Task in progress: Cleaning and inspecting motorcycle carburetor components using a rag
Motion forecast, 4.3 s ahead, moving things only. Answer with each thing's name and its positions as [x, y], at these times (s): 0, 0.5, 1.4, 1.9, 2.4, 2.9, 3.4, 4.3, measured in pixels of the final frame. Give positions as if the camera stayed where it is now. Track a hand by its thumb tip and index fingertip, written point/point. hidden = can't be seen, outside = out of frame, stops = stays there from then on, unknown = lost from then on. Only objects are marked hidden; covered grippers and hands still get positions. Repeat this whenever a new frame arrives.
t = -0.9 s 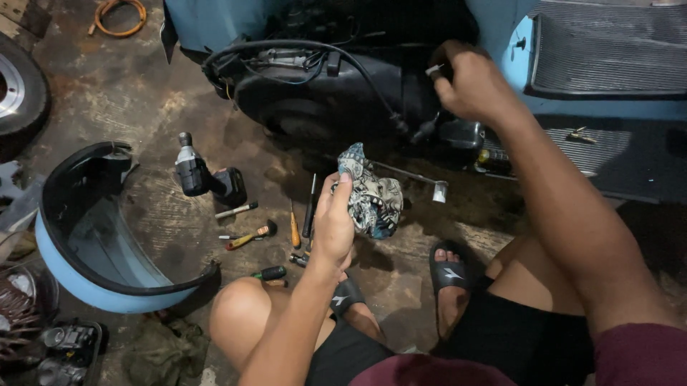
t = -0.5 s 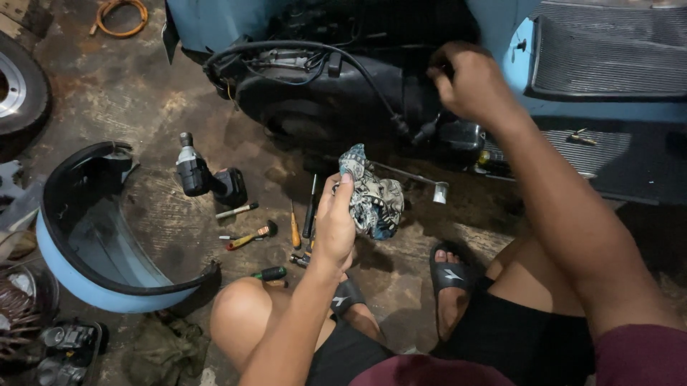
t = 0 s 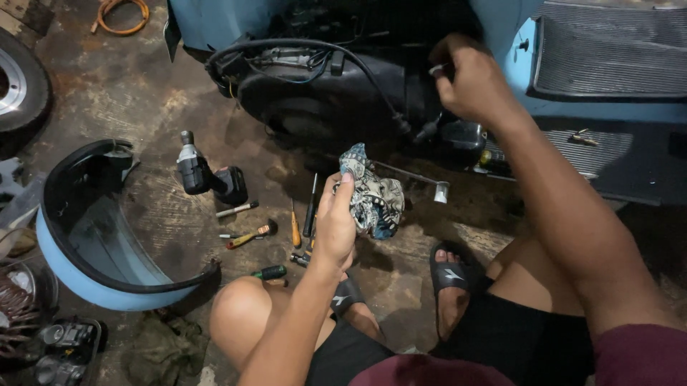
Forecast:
blue and white patterned rag: [370, 196] [371, 197] [374, 199] [373, 198] [371, 200] [362, 199] [358, 202] [369, 201]
spark plug: [437, 70] [441, 68] [442, 66] [442, 65] [469, 77] [424, 160] [370, 201] [387, 225]
left hand: [344, 181]/[360, 173] [345, 181]/[360, 173] [348, 183]/[362, 178] [345, 182]/[359, 176] [336, 182]/[359, 178] [338, 196]/[349, 188] [370, 217]/[358, 197] [384, 236]/[367, 224]
right hand: [445, 77]/[440, 60] [441, 71]/[451, 63] [437, 71]/[451, 68] [459, 73]/[452, 56] [488, 76]/[480, 64] [445, 161]/[439, 147] [388, 213]/[394, 210] [396, 230]/[399, 222]

